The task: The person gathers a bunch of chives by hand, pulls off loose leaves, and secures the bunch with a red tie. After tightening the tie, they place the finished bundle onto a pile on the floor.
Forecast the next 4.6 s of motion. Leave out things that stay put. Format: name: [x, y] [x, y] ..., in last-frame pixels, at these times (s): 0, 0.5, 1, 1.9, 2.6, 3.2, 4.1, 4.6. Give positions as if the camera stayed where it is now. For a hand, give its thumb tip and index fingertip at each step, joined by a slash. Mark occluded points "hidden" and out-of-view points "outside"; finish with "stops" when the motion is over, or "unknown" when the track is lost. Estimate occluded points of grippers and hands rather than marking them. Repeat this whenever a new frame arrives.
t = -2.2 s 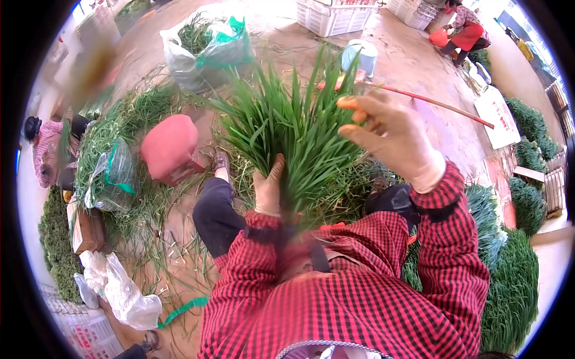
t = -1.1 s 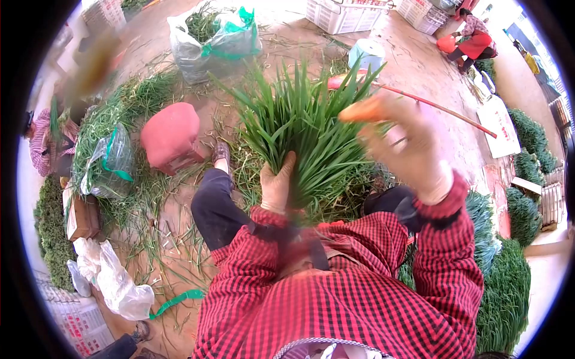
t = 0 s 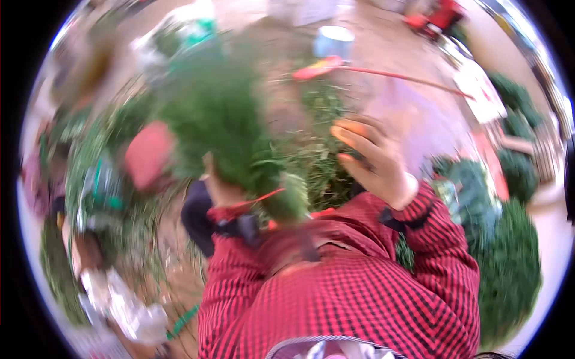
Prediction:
bunch of green chives: [232, 139] [255, 125] [383, 156] [417, 298] [415, 285] stops
left hand: [211, 154]/[226, 143] [273, 130]/[276, 113] [403, 126]/[399, 104] [349, 135]/[357, 132] [303, 146]/[312, 143] [303, 158]/[308, 155] [309, 158]/[313, 156] [302, 157]/[306, 155]
right hand: [346, 158]/[339, 133] [353, 216]/[403, 130] [445, 220]/[467, 186] [446, 325]/[455, 320] [428, 295]/[426, 296] [437, 276]/[440, 277] [451, 264]/[450, 267] [446, 272]/[443, 275]

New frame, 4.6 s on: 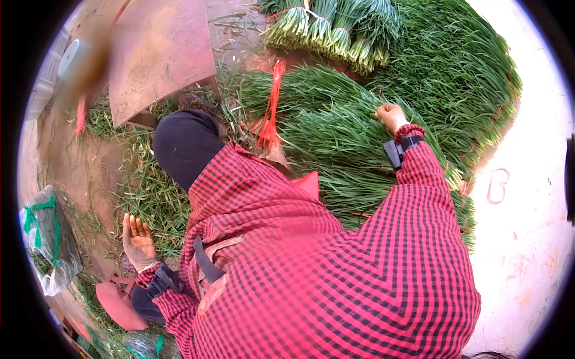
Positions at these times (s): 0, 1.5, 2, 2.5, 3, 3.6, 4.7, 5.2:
thin red tie: hidden hidden hidden [287, 53] [204, 2] [148, 65] hidden [139, 54]
left hand: [124, 226]/[125, 214] [134, 203]/[141, 201] [133, 207]/[140, 204] [131, 220]/[138, 213] [132, 222]/[139, 215] [137, 238]/[139, 234] [170, 311]/[177, 306] [172, 324]/[168, 312]
right hand: [377, 109]/[377, 114] [282, 90]/[283, 89] [292, 83]/[292, 83] [282, 53]/[284, 53] [210, 4]/[208, 4] [156, 63]/[148, 60] [167, 277]/[168, 273] [176, 284]/[175, 277]

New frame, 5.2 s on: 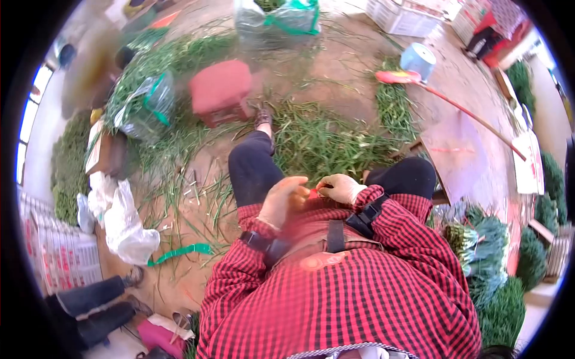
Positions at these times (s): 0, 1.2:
left hand: [295, 181]/[304, 180] [211, 159]/[223, 152]

